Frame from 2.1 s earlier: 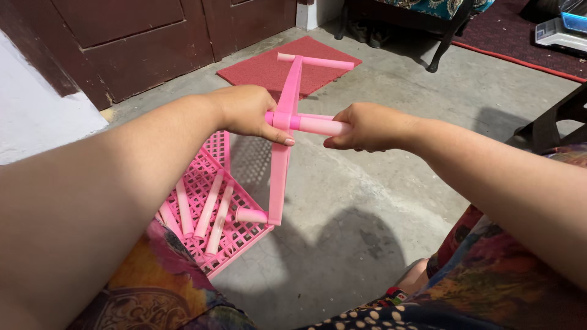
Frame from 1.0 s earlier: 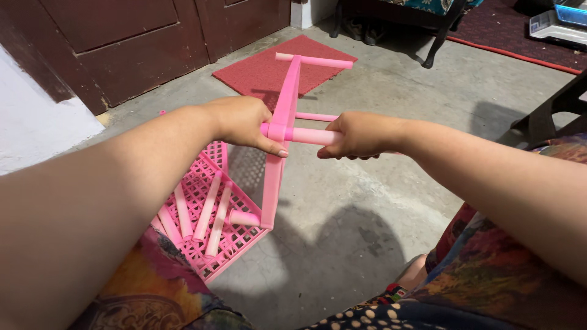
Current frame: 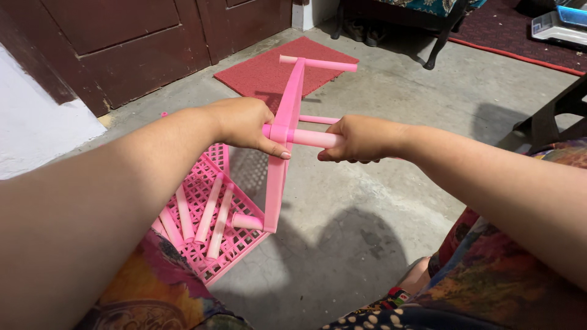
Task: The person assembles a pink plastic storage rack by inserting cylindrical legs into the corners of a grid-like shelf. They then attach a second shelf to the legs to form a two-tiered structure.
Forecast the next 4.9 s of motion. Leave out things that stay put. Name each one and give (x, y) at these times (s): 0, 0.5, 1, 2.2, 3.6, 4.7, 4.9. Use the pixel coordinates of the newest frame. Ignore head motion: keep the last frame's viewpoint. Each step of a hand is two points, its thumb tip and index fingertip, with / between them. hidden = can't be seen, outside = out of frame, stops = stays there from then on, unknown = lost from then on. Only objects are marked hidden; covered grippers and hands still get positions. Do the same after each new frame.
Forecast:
pink grid shelf with legs: (282, 145) (284, 146) (284, 146) (285, 148) (292, 137) (302, 148) (300, 149)
pink plastic tube leg: (347, 143) (350, 146) (355, 150) (359, 154) (361, 112) (367, 142) (367, 146)
left hand: (283, 161)/(265, 145) (286, 164)/(271, 147) (287, 164)/(265, 148) (291, 166)/(271, 149) (306, 134)/(285, 128) (318, 150)/(292, 150) (320, 154)/(296, 151)
right hand: (319, 160)/(335, 158) (324, 165)/(340, 163) (324, 170)/(341, 165) (325, 174)/(344, 169) (405, 46)/(372, 84) (336, 157)/(349, 153) (335, 163)/(352, 163)

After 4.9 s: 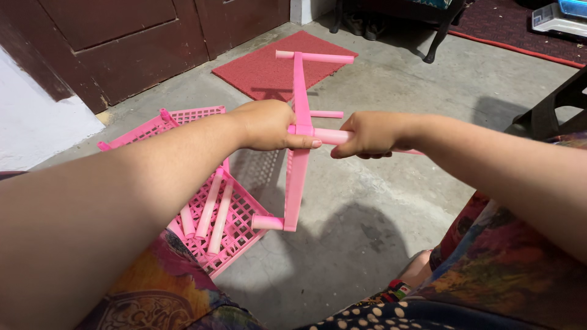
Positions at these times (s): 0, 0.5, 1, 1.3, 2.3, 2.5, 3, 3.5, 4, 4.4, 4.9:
pink grid shelf with legs: (299, 143) (299, 145) (298, 141) (301, 142) (297, 131) (296, 129) (301, 136) (297, 136) (299, 139) stops
pink plastic tube leg: (367, 140) (366, 144) (364, 144) (371, 144) (366, 96) (366, 92) (373, 116) (364, 136) (364, 138) (371, 141) (364, 139)
left hand: (319, 148)/(295, 146) (317, 152)/(292, 148) (316, 154)/(299, 148) (319, 155)/(300, 151) (312, 116)/(286, 124) (308, 113)/(281, 122) (319, 131)/(295, 133) (319, 145)/(295, 144) (315, 149)/(291, 147) (320, 152)/(296, 146) (312, 150)/(286, 148)
right hand: (335, 158)/(352, 157) (336, 160)/(350, 158) (337, 155)/(344, 156) (338, 164)/(356, 159) (418, 18)/(377, 67) (448, 9)/(406, 56) (345, 115)/(361, 130) (336, 149)/(349, 145) (340, 146)/(347, 146) (341, 163)/(359, 156) (340, 144)/(345, 149)

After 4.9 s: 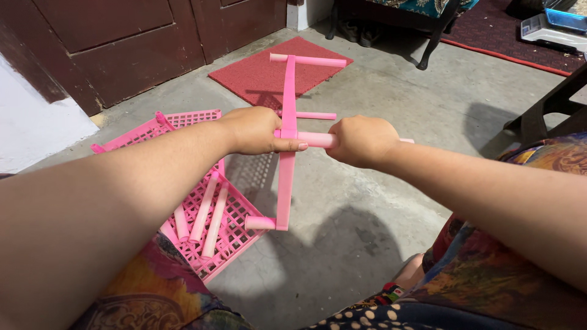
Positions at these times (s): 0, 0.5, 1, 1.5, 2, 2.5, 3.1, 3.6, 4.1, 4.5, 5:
pink grid shelf with legs: (288, 144) (291, 145) (294, 132) (289, 128) (294, 119) (287, 133) (292, 139) (294, 138) (290, 140) (295, 137) (297, 138)
pink plastic tube leg: (355, 143) (358, 151) (363, 103) (355, 97) (364, 82) (356, 108) (355, 116) (361, 121) (360, 121) (367, 113) (369, 117)
left hand: (304, 153)/(278, 152) (309, 159)/(286, 155) (296, 99)/(270, 71) (289, 205)/(276, 190) (293, 194)/(281, 175) (221, 59)/(250, 86) (286, 76)/(288, 102) (289, 150)/(278, 149) (300, 136)/(278, 148) (311, 125)/(280, 138) (311, 124)/(281, 137)
right hand: (331, 148)/(337, 152) (331, 169)/(350, 165) (336, 121)/(350, 109) (327, 115)/(348, 107) (332, 98)/(353, 89) (317, 125)/(331, 113) (324, 134)/(339, 124) (328, 141)/(338, 131) (325, 140)/(335, 130) (409, 49)/(384, 87) (445, 53)/(405, 89)

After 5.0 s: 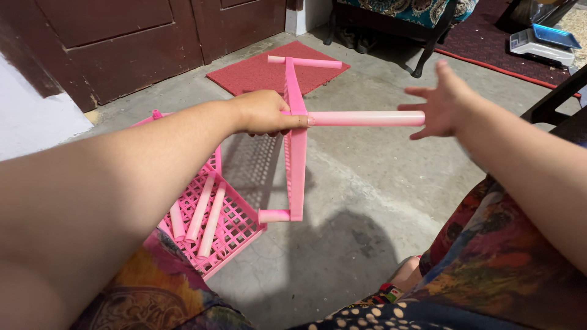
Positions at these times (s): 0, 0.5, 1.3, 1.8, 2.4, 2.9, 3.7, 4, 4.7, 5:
pink grid shelf with legs: (295, 139) (288, 141) (293, 142) (292, 144) (294, 147) (290, 149) (280, 158) (282, 157) (298, 164) (289, 156)
pink plastic tube leg: (366, 118) (356, 120) (359, 124) (362, 131) (357, 136) (350, 153) (337, 199) (342, 201) (354, 204) (344, 197)
pink plastic tube leg: (213, 220) (213, 220) (213, 220) (213, 220) (213, 220) (213, 220) (216, 219) (209, 196) (364, 127) (382, 115)
left hand: (309, 125)/(279, 138) (301, 130)/(271, 143) (302, 135)/(275, 146) (308, 140)/(280, 147) (312, 148)/(291, 149) (235, 108)/(241, 135) (219, 247)/(211, 250) (224, 177)/(218, 185) (304, 217)/(281, 192) (307, 211)/(279, 162)
right hand: (438, 58)/(399, 91) (434, 52)/(396, 90) (410, 63)/(373, 103) (313, 149)/(332, 136) (321, 148)/(335, 147) (318, 170)/(330, 163) (309, 222)/(319, 211) (306, 185)/(309, 175) (351, 131)/(354, 136) (362, 122)/(365, 125)

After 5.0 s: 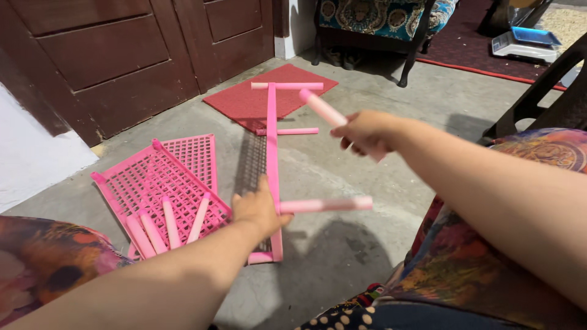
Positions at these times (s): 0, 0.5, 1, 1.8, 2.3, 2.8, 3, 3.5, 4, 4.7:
pink grid shelf with legs: (271, 170) (264, 141) (269, 139) (247, 128) (226, 111) (235, 115) (248, 110) (253, 103) (232, 101) (230, 140)
pink plastic tube leg: (326, 204) (237, 90) (199, 107) (164, 71) (137, 48) (162, 55) (161, 56) (159, 59) (156, 62) (137, 71)
pink plastic tube leg: (341, 125) (344, 146) (332, 139) (297, 141) (273, 109) (268, 111) (267, 110) (273, 110) (291, 91) (290, 112)
left hand: (290, 220)/(263, 176) (235, 144)/(222, 138) (224, 143)/(219, 160) (272, 141)/(270, 151) (208, 105)/(202, 122) (239, 135)/(232, 125) (244, 139)/(237, 119) (250, 138)/(243, 113) (259, 141)/(252, 135) (242, 181)/(251, 178)
right hand: (335, 133)/(340, 136) (334, 148)/(343, 155) (315, 143)/(316, 149) (291, 144)/(297, 151) (294, 117)/(296, 114) (303, 110)/(297, 106) (306, 106)/(300, 107) (313, 107)/(305, 106) (324, 94)/(314, 79) (326, 110)/(310, 97)

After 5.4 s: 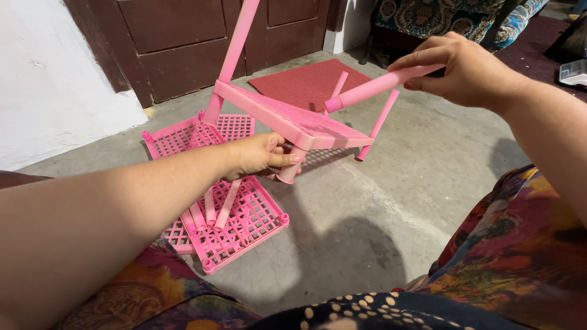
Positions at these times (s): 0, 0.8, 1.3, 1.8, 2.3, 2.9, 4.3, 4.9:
pink grid shelf with legs: (295, 119) (303, 110) (301, 111) (296, 103) (298, 105) (304, 95) stops
pink plastic tube leg: (240, 37) (268, 26) (265, 25) (254, 25) (251, 33) (257, 32) stops
pink plastic tube leg: (383, 83) (360, 109) (361, 117) (372, 84) (377, 70) (369, 64) stops
left hand: (300, 159)/(304, 158) (291, 167)/(301, 159) (293, 165)/(300, 160) (306, 111)/(307, 137) (327, 134)/(319, 146) (340, 124)/(336, 135) (342, 122)/(337, 131) (340, 124)/(334, 134)
right hand: (409, 88)/(393, 72) (383, 112)/(369, 94) (386, 119)/(372, 107) (403, 83)/(395, 41) (392, 8)/(392, 42) (390, 7)/(398, 29) (388, 3)/(399, 26) (378, 4)/(394, 26)

